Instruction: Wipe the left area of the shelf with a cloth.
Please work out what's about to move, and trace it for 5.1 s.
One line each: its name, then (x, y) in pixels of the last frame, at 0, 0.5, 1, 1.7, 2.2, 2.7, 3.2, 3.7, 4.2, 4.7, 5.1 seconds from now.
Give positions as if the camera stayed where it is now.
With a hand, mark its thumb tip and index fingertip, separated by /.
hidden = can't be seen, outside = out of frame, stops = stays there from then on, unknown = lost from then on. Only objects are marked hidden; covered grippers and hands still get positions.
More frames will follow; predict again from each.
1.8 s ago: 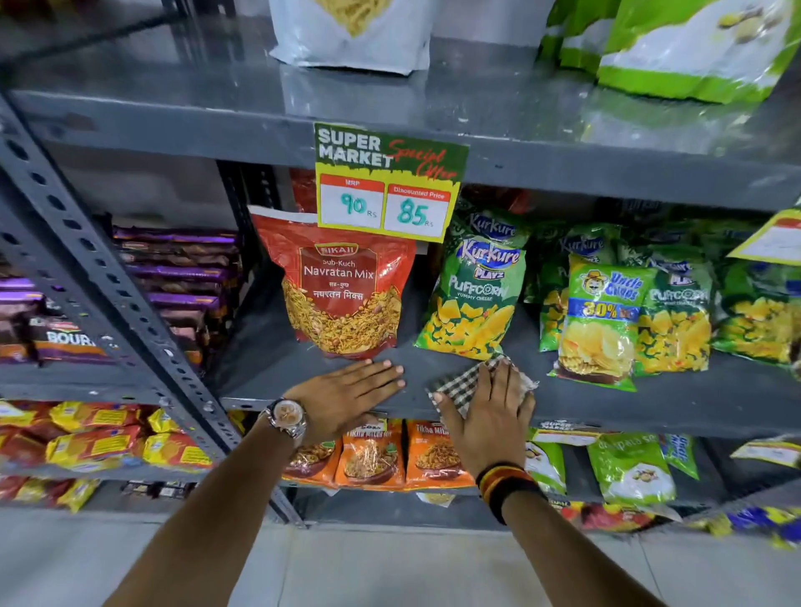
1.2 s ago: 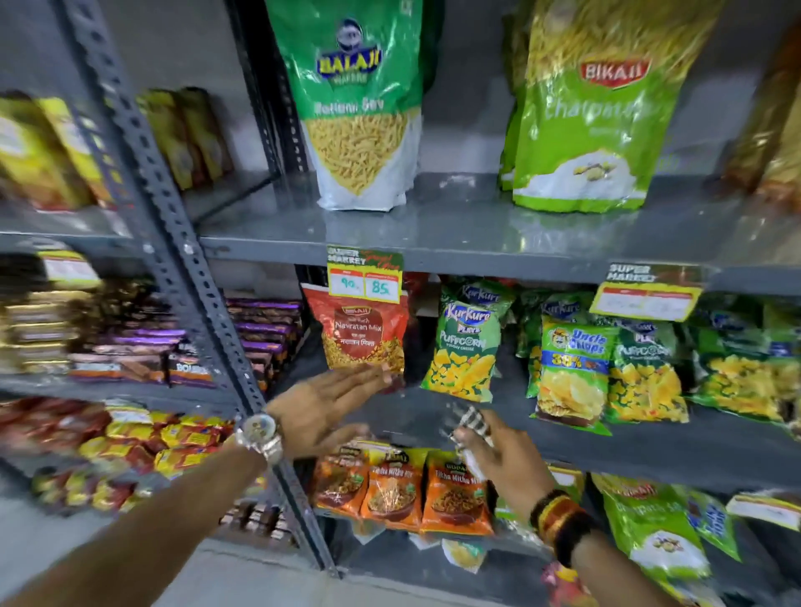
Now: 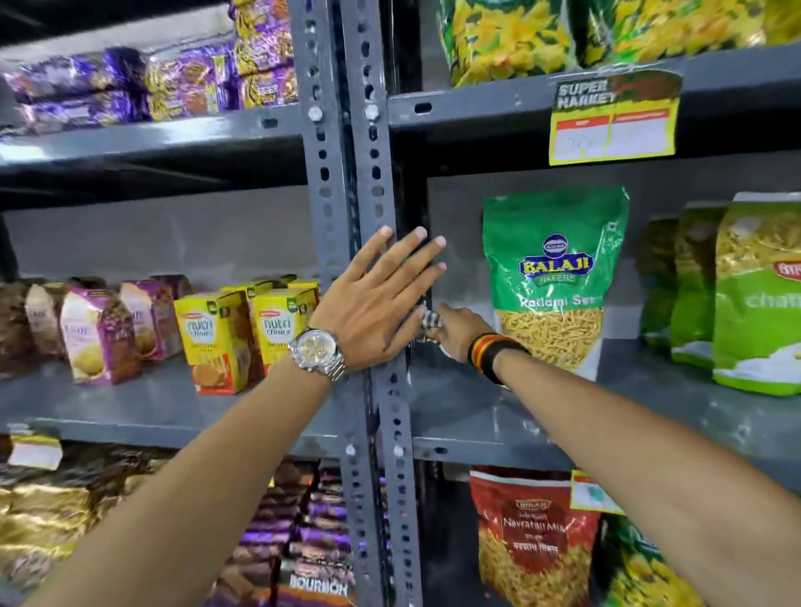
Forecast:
black and white checkered cloth: (431, 325) (433, 338) (433, 357) (417, 352) (423, 339) (431, 384) (430, 356) (437, 377) (446, 389) (465, 381) (480, 436)
left hand: (422, 302)/(435, 251) (422, 298)/(433, 253) (421, 299)/(431, 255) (421, 299)/(431, 255) (421, 301)/(431, 259) (420, 301)/(428, 260) (419, 300)/(431, 262) (423, 307)/(429, 265) (423, 334)/(432, 286) stops
right hand: (434, 330)/(441, 323) (431, 339)/(440, 334) (425, 358)/(432, 351) (407, 359)/(416, 352) (411, 345)/(419, 338) (426, 394)/(414, 374) (440, 364)/(437, 356) (438, 387)/(433, 374) (446, 399)/(446, 394) (458, 393)/(450, 375) (490, 448)/(464, 426)

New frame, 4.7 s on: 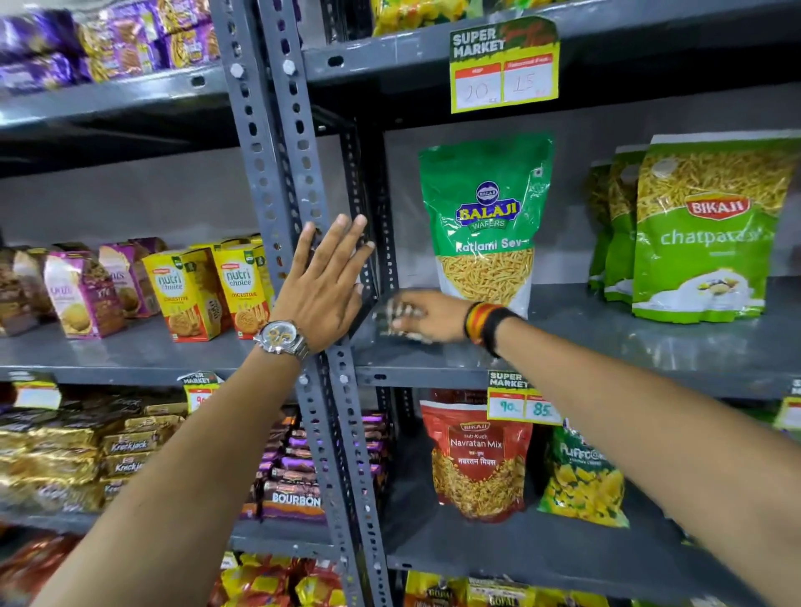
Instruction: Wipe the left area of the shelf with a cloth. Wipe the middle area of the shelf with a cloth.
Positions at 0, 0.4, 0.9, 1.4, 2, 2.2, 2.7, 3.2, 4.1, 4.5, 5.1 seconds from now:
black and white checkered cloth: (400, 318) (406, 361) (423, 339) (479, 323) (529, 341) (584, 331) (585, 338) (567, 326) (559, 290) (535, 293) (567, 309)
left hand: (358, 280)/(364, 235) (357, 279)/(365, 234) (358, 281)/(365, 236) (452, 373)/(433, 325) (451, 371)/(427, 336) (453, 370)/(427, 337) (453, 372)/(430, 341) (533, 381)/(522, 339) (528, 376)/(521, 336) stops
right hand: (392, 327)/(389, 314) (412, 369)/(396, 355) (423, 351)/(424, 329) (473, 335)/(481, 322) (529, 348)/(527, 349) (582, 319)/(557, 313) (583, 338)/(583, 337) (565, 332)/(560, 318) (548, 294)/(549, 296) (529, 286)/(531, 288) (580, 307)/(556, 301)

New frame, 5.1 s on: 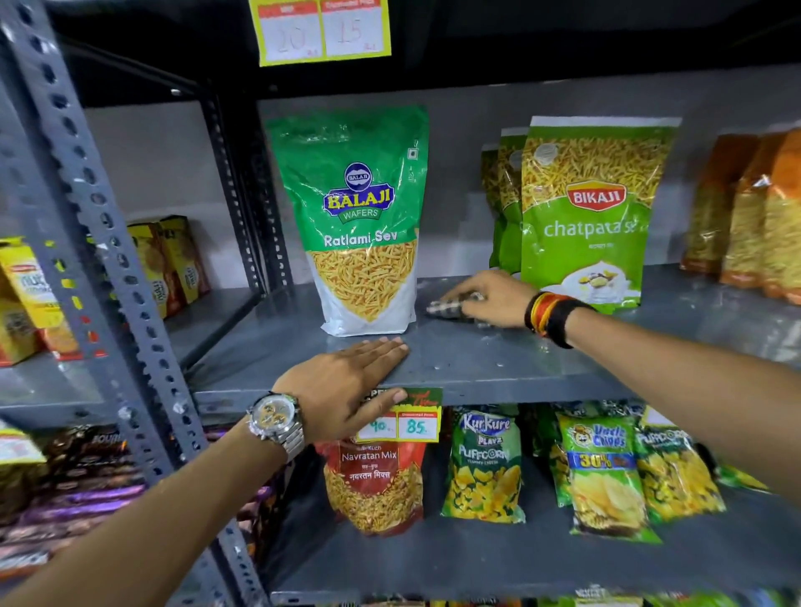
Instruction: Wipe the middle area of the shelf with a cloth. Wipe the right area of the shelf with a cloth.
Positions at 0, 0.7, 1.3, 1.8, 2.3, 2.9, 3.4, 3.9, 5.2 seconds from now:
black and white checkered cloth: (454, 308) (463, 324) (510, 325) (434, 330) (487, 340) (532, 301) (645, 331) (693, 330) (762, 315)
left hand: (400, 390)/(402, 343) (400, 389)/(404, 341) (402, 389)/(404, 341) (366, 396)/(353, 346) (363, 398)/(365, 346) (491, 379)/(473, 333) (486, 383)/(474, 333) (489, 383)/(476, 334) (618, 373)/(575, 329)
right hand: (466, 305)/(445, 299) (482, 308)/(448, 311) (525, 304)/(488, 301) (448, 314)/(418, 313) (517, 341)/(484, 336) (560, 283)/(528, 287) (645, 298)/(611, 306) (710, 301)/(665, 307) (774, 293)/(737, 294)

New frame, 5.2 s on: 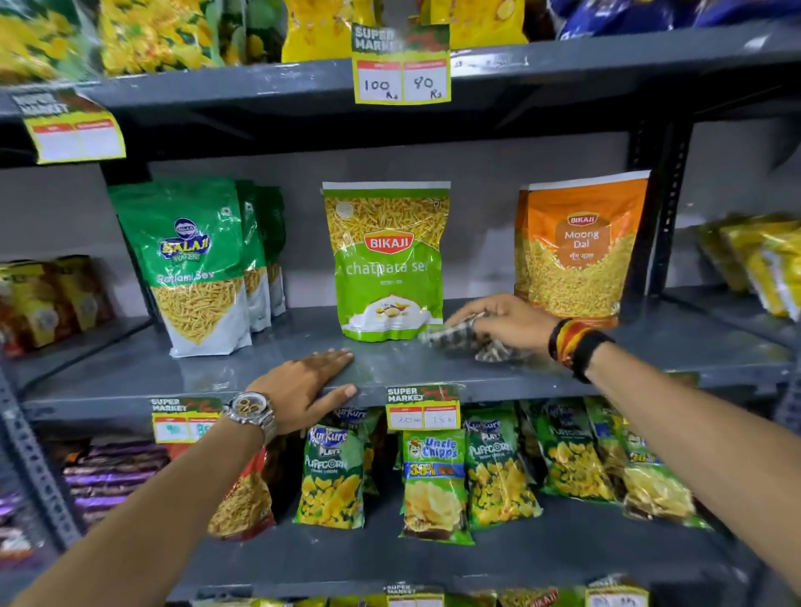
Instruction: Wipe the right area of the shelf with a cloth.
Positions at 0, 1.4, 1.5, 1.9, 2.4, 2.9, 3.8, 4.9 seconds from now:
black and white checkered cloth: (469, 339) (453, 300) (454, 300) (450, 302) (494, 338) (479, 345) (474, 369) (470, 332)
left hand: (351, 386)/(350, 351) (425, 389)/(431, 345) stops
right hand: (478, 322)/(451, 323) (446, 295)/(447, 300) (453, 297)/(453, 300) (449, 306)/(447, 301) (487, 318)/(472, 319) (481, 353)/(466, 338) (489, 371)/(465, 356) (464, 326)/(449, 321)

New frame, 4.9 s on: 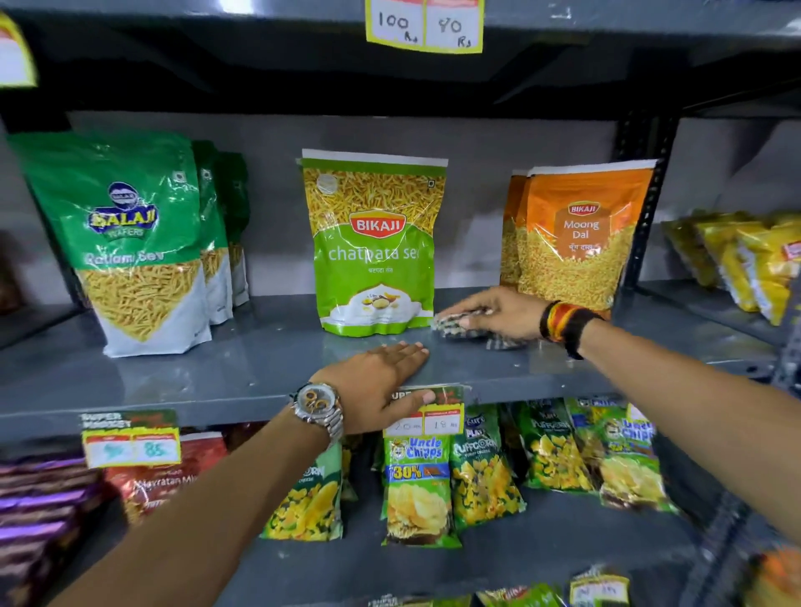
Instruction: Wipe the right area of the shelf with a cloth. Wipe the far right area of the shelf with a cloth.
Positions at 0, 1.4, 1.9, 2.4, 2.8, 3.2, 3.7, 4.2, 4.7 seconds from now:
black and white checkered cloth: (469, 327) (534, 317) (634, 320) (669, 323) (689, 315) (628, 263) (598, 286) (640, 313) (664, 310)
left hand: (427, 394)/(425, 344) (517, 381)/(485, 335) (523, 383)/(491, 337) (563, 379)/(532, 330) (617, 364)/(584, 324) (630, 375)/(610, 326) (638, 371)/(608, 328) (632, 375)/(602, 332) (567, 383)/(535, 334)
right hand: (463, 321)/(445, 315) (544, 311)/(525, 307) (632, 318)/(610, 305) (669, 318)/(645, 309) (696, 310)/(673, 299) (641, 263)/(628, 260) (605, 289)/(595, 285) (646, 319)/(625, 308) (680, 313)/(664, 303)

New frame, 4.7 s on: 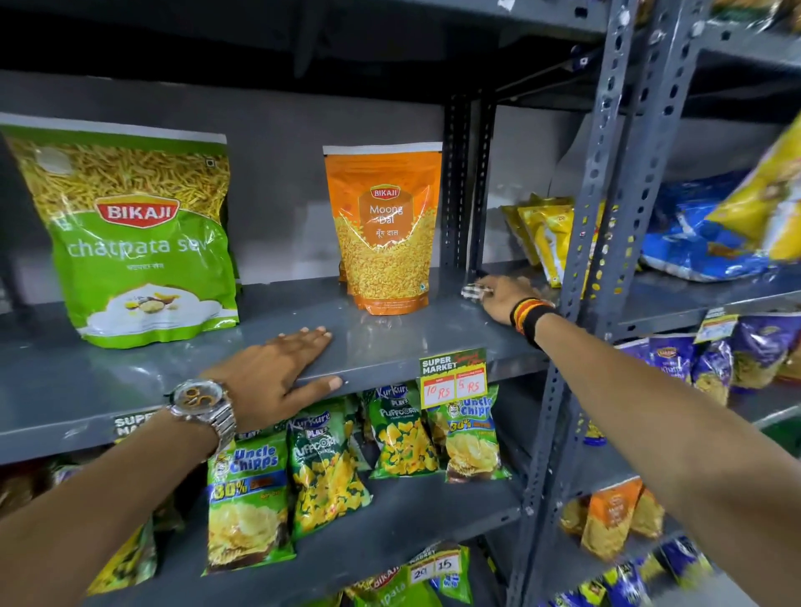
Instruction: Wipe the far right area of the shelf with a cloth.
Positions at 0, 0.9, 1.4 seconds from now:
black and white checkered cloth: (476, 292) (452, 308) (410, 357)
right hand: (486, 294)/(478, 285) (466, 298)/(443, 289) (429, 359)/(396, 346)

